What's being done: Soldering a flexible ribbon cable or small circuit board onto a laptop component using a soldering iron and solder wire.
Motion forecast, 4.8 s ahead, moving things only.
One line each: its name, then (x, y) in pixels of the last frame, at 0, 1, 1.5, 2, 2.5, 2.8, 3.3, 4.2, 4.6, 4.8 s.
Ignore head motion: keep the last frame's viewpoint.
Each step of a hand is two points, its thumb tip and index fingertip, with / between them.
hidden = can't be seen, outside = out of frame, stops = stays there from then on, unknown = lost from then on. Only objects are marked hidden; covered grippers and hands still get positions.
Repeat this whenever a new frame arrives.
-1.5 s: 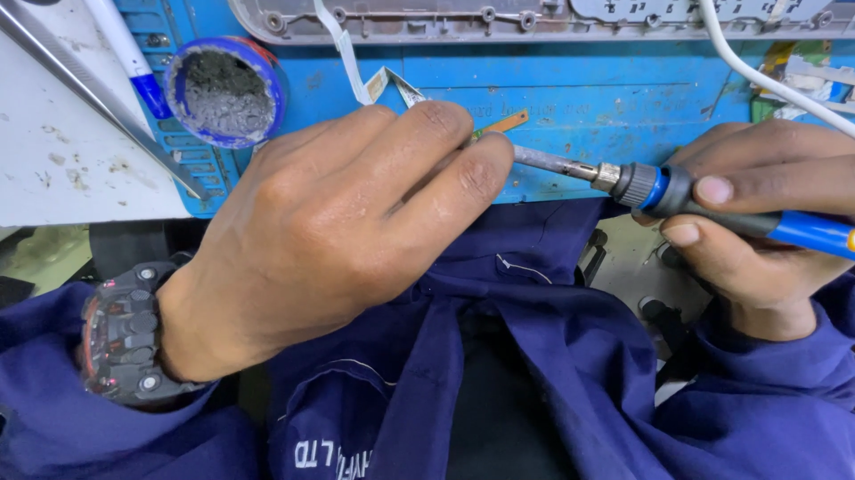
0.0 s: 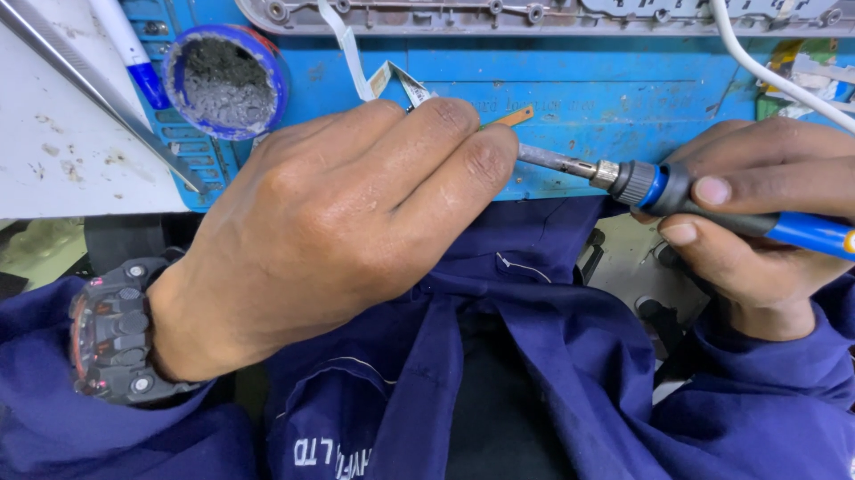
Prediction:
left hand: (498, 129)/(466, 157) (489, 121)/(466, 150) (482, 117)/(454, 147) (481, 121)/(465, 144) (487, 122)/(460, 152) (493, 123)/(461, 152) (493, 120)/(461, 155) stops

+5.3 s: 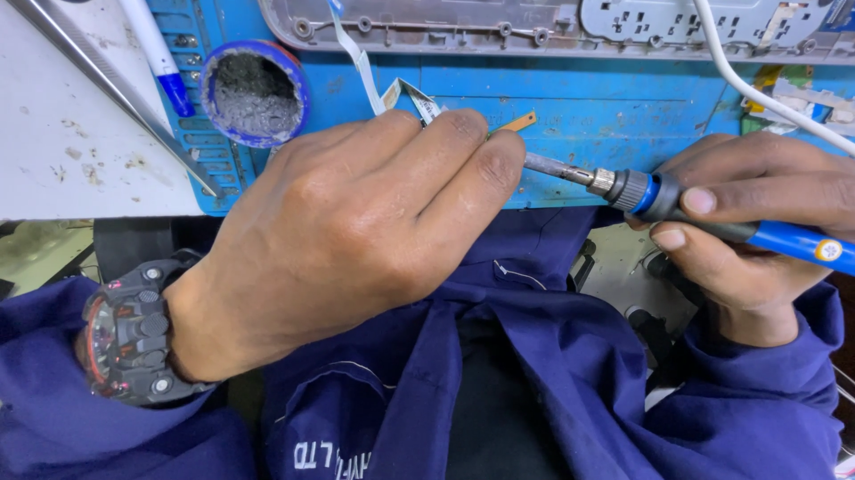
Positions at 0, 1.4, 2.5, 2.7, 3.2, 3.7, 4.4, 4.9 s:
left hand: (502, 129)/(476, 163) (514, 130)/(479, 167) (512, 128)/(470, 174) (512, 131)/(469, 176) (515, 129)/(464, 179) stops

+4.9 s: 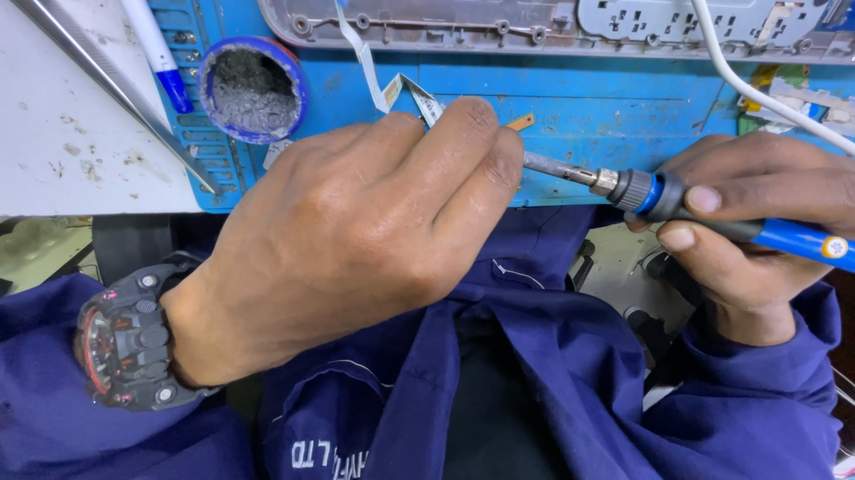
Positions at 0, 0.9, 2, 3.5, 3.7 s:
left hand: (503, 124)/(457, 170) (506, 121)/(460, 176) (405, 208)/(419, 209) (456, 246)/(408, 197) (455, 244)/(408, 193)

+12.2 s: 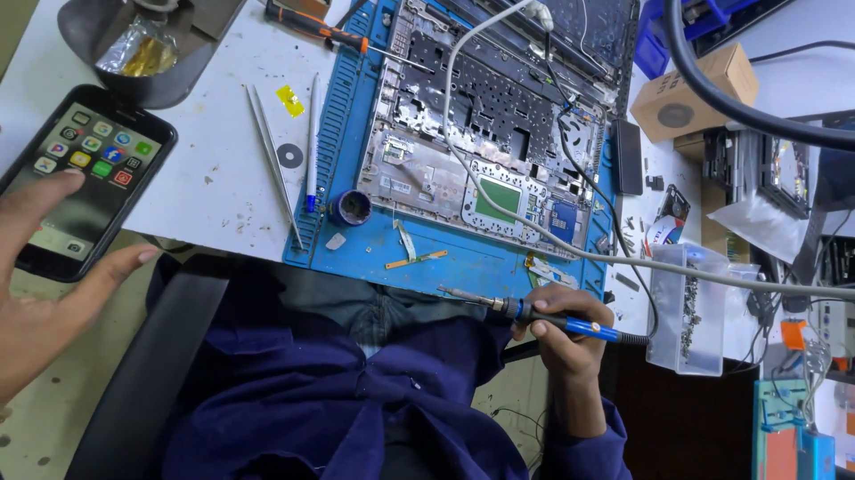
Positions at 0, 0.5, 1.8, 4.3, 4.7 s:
blue and black soldering iron: (524, 311) (530, 309) (532, 310) (552, 290) (554, 295)
right hand: (531, 323)/(537, 307) (536, 323)/(541, 307) (539, 323)/(544, 307) (561, 302)/(566, 282) (560, 309)/(563, 287)

